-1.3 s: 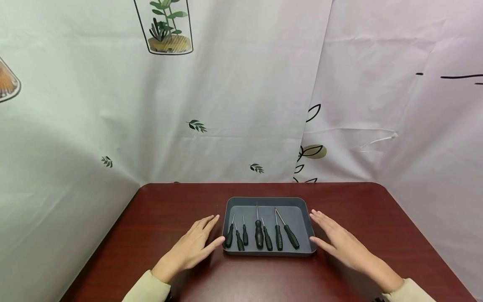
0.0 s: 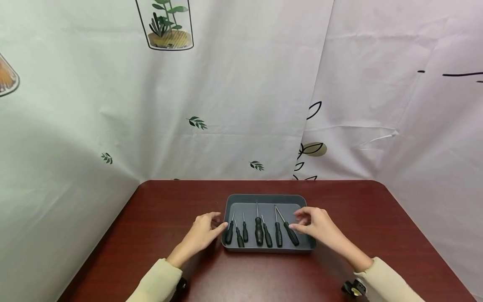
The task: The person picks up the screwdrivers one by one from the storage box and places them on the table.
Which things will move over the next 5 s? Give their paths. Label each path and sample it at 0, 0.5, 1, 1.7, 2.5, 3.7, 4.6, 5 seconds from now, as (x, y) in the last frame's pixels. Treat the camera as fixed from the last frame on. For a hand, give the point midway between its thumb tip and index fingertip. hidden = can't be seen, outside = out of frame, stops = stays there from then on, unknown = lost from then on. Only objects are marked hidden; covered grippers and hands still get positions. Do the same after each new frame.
right hand: (290, 224) (276, 225) (266, 226) (256, 227) (252, 228) (248, 229) (252, 229) (250, 226)

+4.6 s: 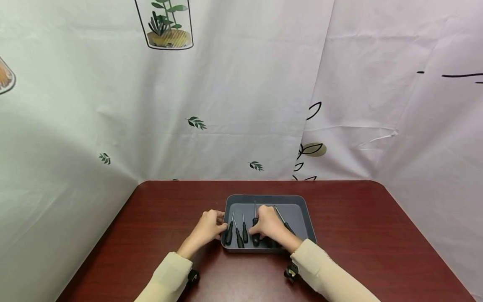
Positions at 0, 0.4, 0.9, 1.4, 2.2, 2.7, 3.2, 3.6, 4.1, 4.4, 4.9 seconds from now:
large black-handled screwdriver: (255, 224) (255, 224) (255, 222) (257, 221) (259, 218) (261, 216) (267, 214) (270, 211) (274, 209) (276, 209) (280, 209)
right hand: (253, 230) (249, 226) (250, 224) (252, 224) (256, 222) (259, 219) (265, 216) (268, 214) (273, 212) (275, 212) (279, 211)

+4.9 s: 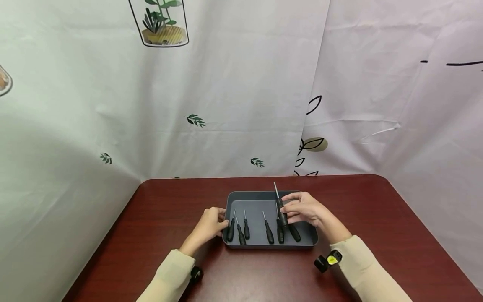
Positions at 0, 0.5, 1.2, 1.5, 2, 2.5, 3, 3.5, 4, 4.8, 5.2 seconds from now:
large black-handled screwdriver: (281, 206) (284, 205) (290, 202) (294, 201) (300, 199) (308, 199) (312, 199) (317, 200) (320, 203) (322, 207) (323, 209)
right hand: (279, 208) (282, 207) (289, 204) (294, 202) (300, 202) (307, 202) (312, 201) (317, 202) (320, 205) (322, 209) (323, 212)

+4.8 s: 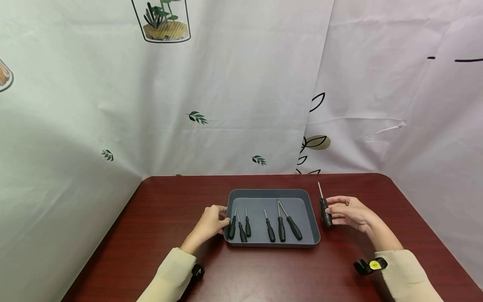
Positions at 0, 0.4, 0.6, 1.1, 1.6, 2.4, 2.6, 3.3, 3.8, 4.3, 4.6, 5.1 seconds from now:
right hand: (325, 208) (325, 210) (326, 211) (326, 214) (327, 216) (327, 218) (327, 218) (326, 218) (328, 219) (329, 220) (330, 219) (331, 213)

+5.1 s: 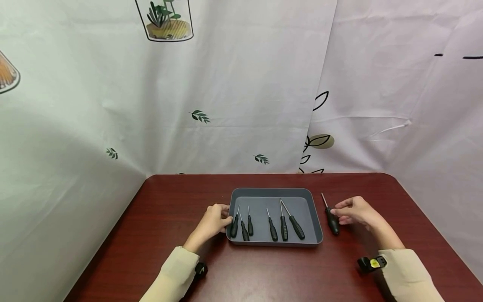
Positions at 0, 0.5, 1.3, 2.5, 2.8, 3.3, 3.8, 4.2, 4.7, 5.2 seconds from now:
right hand: (334, 213) (330, 207) (307, 204) (282, 207) (276, 209) (266, 213) (258, 215) (251, 218) (246, 220) (245, 226)

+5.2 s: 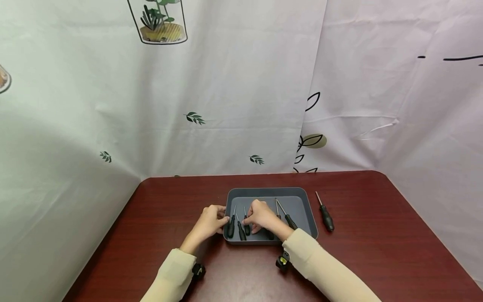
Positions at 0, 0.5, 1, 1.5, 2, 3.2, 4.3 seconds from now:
small black-handled screwdriver: (246, 221) (246, 222) (248, 221) (249, 220) (253, 217) (263, 209) (279, 204)
right hand: (242, 226) (241, 225) (245, 224) (245, 223) (247, 220) (260, 211) (277, 205)

